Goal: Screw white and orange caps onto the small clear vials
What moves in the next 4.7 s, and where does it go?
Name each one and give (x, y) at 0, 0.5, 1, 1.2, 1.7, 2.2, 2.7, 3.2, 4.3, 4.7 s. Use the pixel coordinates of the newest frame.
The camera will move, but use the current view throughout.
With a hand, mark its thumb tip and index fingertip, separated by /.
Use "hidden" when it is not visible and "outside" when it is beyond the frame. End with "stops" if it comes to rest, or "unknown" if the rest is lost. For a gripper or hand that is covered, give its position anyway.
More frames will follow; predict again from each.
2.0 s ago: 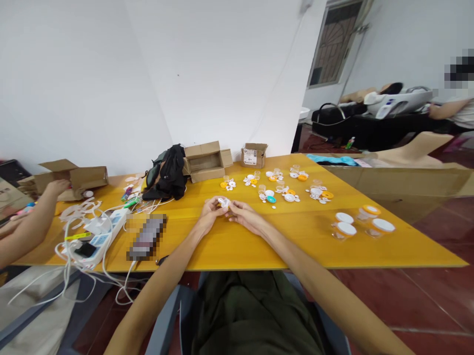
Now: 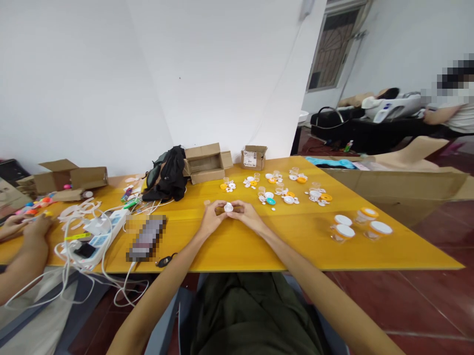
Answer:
small clear vial: (208, 205) (209, 207) (215, 203) (221, 205) (224, 208) (225, 209) (225, 204) (225, 210) stops
left hand: (229, 213)/(229, 205) (209, 207)/(211, 196) (217, 200)/(215, 198) (225, 205)/(222, 201) (229, 209)/(226, 205) (229, 209)/(226, 206) (233, 215)/(229, 206) (233, 217)/(230, 208) (228, 208)/(227, 206) (225, 202)/(225, 211)

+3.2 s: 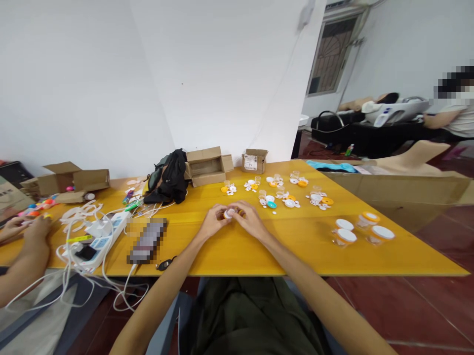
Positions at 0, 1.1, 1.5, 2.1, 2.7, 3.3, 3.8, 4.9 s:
left hand: (234, 220)/(231, 211) (229, 211)/(229, 209) (226, 205)/(226, 214) (229, 209)/(229, 209) (227, 205)/(227, 215) (227, 204)/(225, 217) (229, 206)/(226, 216) (230, 210)/(229, 212)
right hand: (228, 213)/(226, 210) (230, 213)/(226, 212) (230, 215)/(223, 214) (230, 211)/(228, 214) (228, 216)/(226, 214) (231, 217)/(222, 216) (228, 213)/(228, 216) (230, 210)/(232, 219)

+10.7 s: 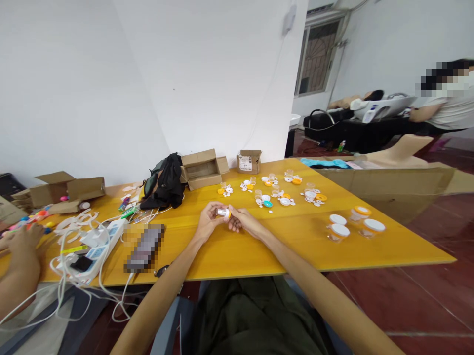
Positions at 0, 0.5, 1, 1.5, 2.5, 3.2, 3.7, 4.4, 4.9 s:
right hand: (224, 205)/(227, 223) (224, 213)/(226, 216) (222, 208)/(230, 227) (224, 212)/(228, 212) (225, 212)/(229, 209) (225, 212)/(223, 213) (225, 212)/(225, 217) (226, 210)/(229, 220) (227, 208)/(229, 220)

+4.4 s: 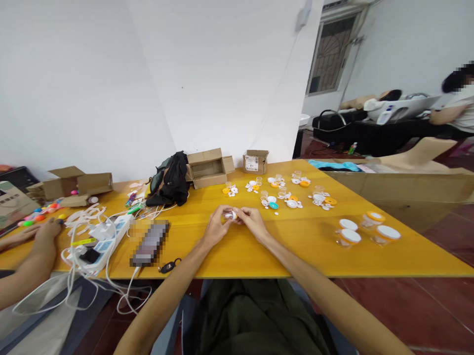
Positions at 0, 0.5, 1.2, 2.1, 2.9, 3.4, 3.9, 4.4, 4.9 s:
white and orange cap: (233, 215) (234, 215) (232, 213) (234, 212) (244, 218) (351, 219) (368, 234) (370, 235) (372, 237)
small clear vial: (228, 215) (229, 215) (226, 213) (228, 213) (238, 218) (341, 222) (363, 240) (366, 242) (368, 244)
right hand: (231, 210)/(234, 219) (231, 208)/(234, 220) (230, 210)/(236, 219) (233, 200)/(235, 221) (235, 217)/(241, 217) (335, 220)/(329, 210) (359, 235)/(354, 222) (322, 227)/(322, 218) (275, 199)/(270, 193)

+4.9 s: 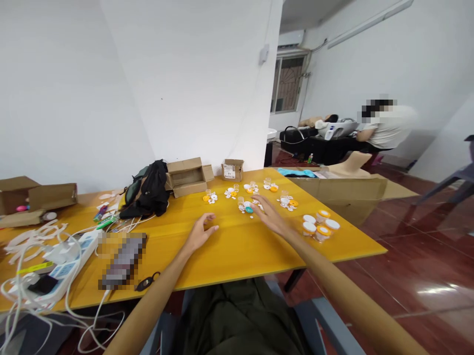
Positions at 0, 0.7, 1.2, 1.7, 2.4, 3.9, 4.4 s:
small clear vial: (241, 201) (233, 202) (205, 215) (203, 221) (204, 222) stops
teal cap: (249, 210) (229, 219) (216, 225) (213, 226) (213, 226) hidden hidden
white round cap insert: (247, 204) hidden hidden (212, 218) stops
small white plastic pieces: (241, 208) (223, 216) (209, 223) (211, 226) (214, 232) stops
left hand: (217, 227)/(216, 218) (212, 219)/(210, 215) (204, 219)/(204, 213) (207, 225)/(208, 214) (205, 226)/(209, 217) (205, 228)/(205, 228) (204, 229)/(207, 229)
right hand: (251, 205)/(247, 199) (228, 202)/(231, 207) (203, 206)/(202, 216) (210, 231)/(210, 225) (214, 224)/(212, 225) (211, 226)/(207, 226) (211, 227)/(205, 229)

